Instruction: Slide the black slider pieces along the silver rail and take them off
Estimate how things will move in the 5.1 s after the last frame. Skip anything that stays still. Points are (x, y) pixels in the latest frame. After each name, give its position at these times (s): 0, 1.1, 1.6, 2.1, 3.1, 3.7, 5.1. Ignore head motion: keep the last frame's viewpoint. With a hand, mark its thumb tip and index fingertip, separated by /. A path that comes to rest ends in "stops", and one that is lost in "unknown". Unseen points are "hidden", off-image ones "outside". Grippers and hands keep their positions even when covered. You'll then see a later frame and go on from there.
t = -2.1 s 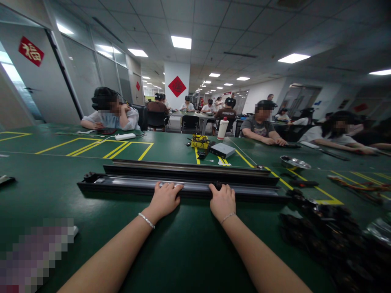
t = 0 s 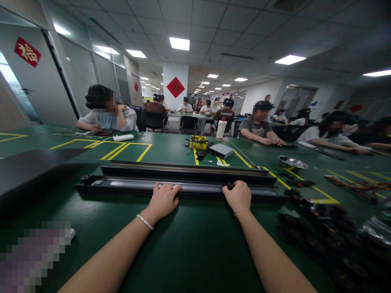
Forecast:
black slider piece: (230, 186) (238, 185) (245, 185) (253, 185) (265, 186) (271, 188) hidden
right hand: (227, 187)/(234, 186) (237, 187)/(244, 180) (242, 187)/(250, 179) (248, 187)/(256, 181) (261, 189)/(269, 184) (266, 189)/(273, 186) (277, 192)/(287, 189)

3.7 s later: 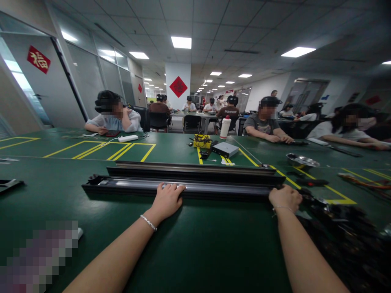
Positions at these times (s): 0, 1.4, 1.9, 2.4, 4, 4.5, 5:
black slider piece: (95, 180) (95, 180) (95, 180) (95, 180) hidden (103, 180) (106, 179)
right hand: (275, 188)/(282, 186) (287, 191)/(297, 189) unknown

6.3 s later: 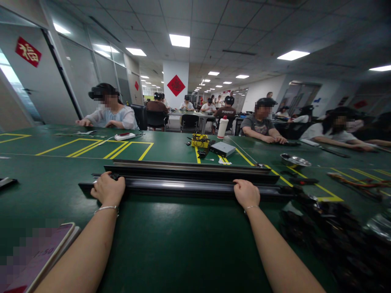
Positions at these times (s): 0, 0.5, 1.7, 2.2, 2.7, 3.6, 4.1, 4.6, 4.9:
black slider piece: (114, 177) (117, 177) (124, 177) (127, 177) (131, 177) (139, 178) (143, 178) stops
left hand: (121, 176)/(111, 173) (124, 176)/(116, 173) (129, 176)/(119, 171) (133, 177)/(120, 170) (136, 177)/(124, 169) (143, 177)/(133, 169) (148, 178)/(138, 170) stops

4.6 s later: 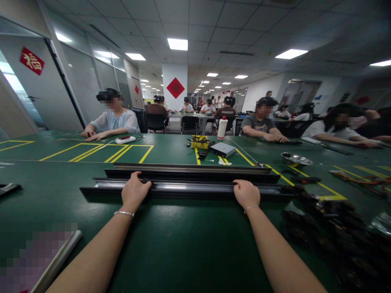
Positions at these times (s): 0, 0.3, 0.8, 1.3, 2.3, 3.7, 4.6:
black slider piece: (144, 181) (144, 181) (148, 181) (156, 182) (162, 183) (175, 185) (181, 185)
left hand: (149, 180)/(140, 173) (149, 180)/(140, 174) (152, 181)/(144, 175) (161, 182)/(152, 175) (163, 187)/(155, 192) (173, 194)/(168, 193) (175, 196)/(176, 189)
right hand: (238, 185)/(234, 183) (238, 185)/(233, 183) (238, 185)/(234, 183) (238, 185)/(234, 183) (238, 185)/(234, 183) (238, 186)/(234, 182) (194, 200)/(187, 191)

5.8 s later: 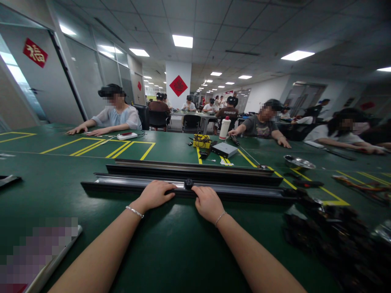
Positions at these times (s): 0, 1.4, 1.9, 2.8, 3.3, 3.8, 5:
black slider piece: (189, 184) (200, 185) (203, 185) (205, 185) (213, 186) (217, 186) (234, 186)
right hand: (198, 198)/(192, 190) (208, 194)/(203, 192) (210, 193)/(207, 192) (203, 199)/(200, 191) (211, 200)/(207, 189) (215, 198)/(211, 190) (232, 196)/(227, 191)

